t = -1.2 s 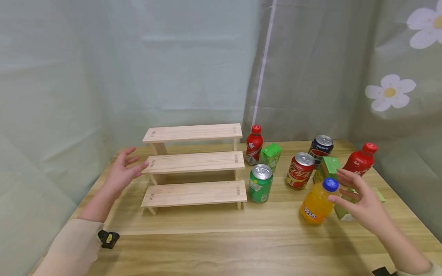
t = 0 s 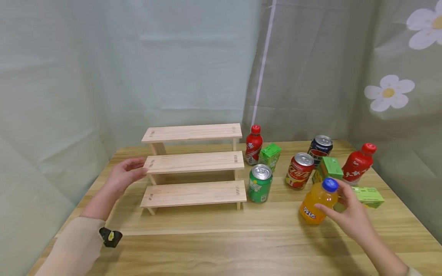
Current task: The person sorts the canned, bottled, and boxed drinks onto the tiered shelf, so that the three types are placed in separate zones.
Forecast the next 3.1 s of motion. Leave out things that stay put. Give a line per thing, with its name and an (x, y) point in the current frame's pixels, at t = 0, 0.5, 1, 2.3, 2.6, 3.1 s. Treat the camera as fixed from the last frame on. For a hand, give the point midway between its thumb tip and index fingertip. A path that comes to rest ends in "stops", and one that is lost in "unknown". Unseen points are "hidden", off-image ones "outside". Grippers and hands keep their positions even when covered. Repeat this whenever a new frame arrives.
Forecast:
orange Fanta bottle with blue cap: (318, 202) (318, 202) (309, 210) (263, 158) (244, 134) (207, 112)
right hand: (317, 192) (316, 192) (306, 201) (257, 145) (235, 118) (194, 94)

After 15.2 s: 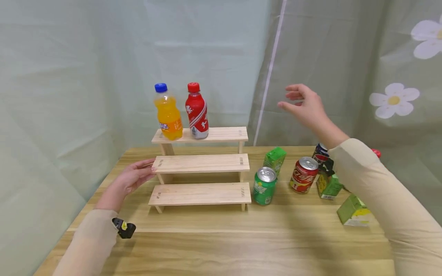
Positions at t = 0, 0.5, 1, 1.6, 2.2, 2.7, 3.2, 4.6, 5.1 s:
red bottle with white characters: (376, 155) (376, 155) (376, 155) (376, 155) (376, 155) (356, 166) (356, 166) (356, 147) (331, 128)
right hand: (275, 95) (310, 107) (338, 125) (361, 142) (367, 154) (362, 162) (363, 163) (370, 140) (352, 123)

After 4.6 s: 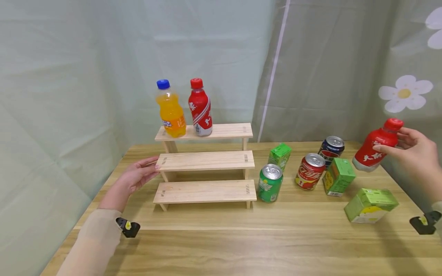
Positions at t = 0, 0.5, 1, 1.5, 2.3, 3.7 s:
red bottle with white characters: (376, 146) (361, 129) (329, 122) (303, 113) (265, 102) (230, 108)
right hand: (379, 136) (362, 119) (332, 109) (304, 100) (263, 89) (222, 96)

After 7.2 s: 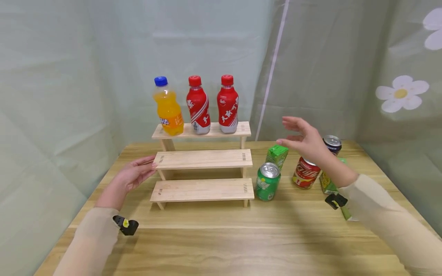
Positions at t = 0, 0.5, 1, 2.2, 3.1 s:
right hand: (273, 129) (268, 153) (262, 168) (260, 173) (262, 179)

